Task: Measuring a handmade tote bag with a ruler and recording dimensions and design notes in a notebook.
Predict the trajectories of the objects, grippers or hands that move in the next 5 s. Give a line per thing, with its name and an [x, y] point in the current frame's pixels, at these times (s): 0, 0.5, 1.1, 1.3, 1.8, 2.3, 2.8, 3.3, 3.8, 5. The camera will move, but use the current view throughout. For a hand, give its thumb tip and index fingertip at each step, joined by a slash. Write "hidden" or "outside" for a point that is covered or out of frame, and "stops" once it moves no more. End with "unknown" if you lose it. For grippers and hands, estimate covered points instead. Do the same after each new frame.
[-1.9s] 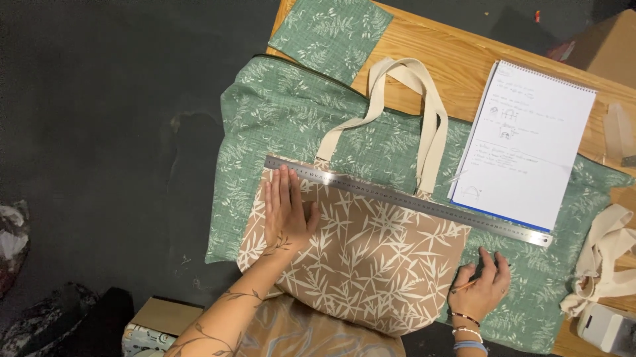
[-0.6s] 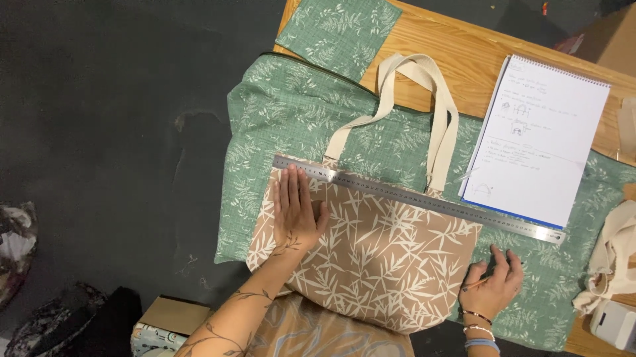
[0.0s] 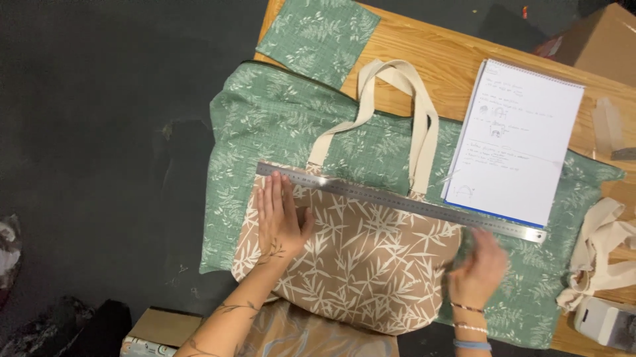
long steel ruler: [400, 202] [411, 204] [456, 196] [454, 194] [453, 194] [452, 194] [452, 195] [450, 197] [416, 225] [416, 225]
orange-brown pencil: [465, 260] [465, 227] [513, 220] [510, 218] [509, 219] [511, 217] [510, 217] [516, 221] [508, 235] [555, 199]
left hand: [308, 208]/[285, 175] [307, 201]/[288, 172] [317, 141]/[317, 134] [321, 137]/[320, 136] [317, 136]/[316, 135] [312, 139]/[313, 134] [310, 138]/[312, 132] [312, 136]/[310, 130] [341, 148]/[344, 141] [500, 206]/[512, 173]
right hand: [464, 248]/[471, 228] [447, 217]/[451, 201] [498, 212]/[493, 195] [497, 210]/[490, 193] [492, 209]/[488, 193] [488, 208]/[487, 194] [486, 206]/[485, 193] [491, 211]/[490, 195] [493, 234]/[493, 213] [530, 177]/[536, 178]

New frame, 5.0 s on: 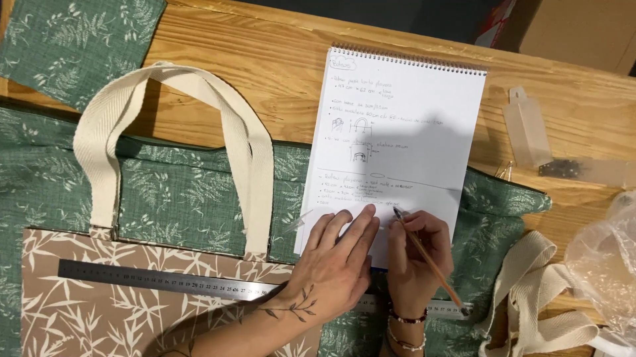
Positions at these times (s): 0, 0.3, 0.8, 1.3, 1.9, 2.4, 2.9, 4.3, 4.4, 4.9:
orange-brown pencil: [429, 260] [441, 261] [471, 259] [447, 250] [447, 249] [446, 249] [447, 250] stops
left hand: [365, 267]/[375, 219] [380, 262]/[387, 219] [381, 261]/[388, 220] [383, 264]/[391, 219] stops
right hand: [399, 225]/[405, 228] [409, 226]/[416, 230] [418, 225]/[429, 229] [410, 215]/[414, 216] [409, 215]/[414, 216] [409, 215]/[415, 216] [411, 215]/[414, 217] [416, 214]/[419, 218] stops

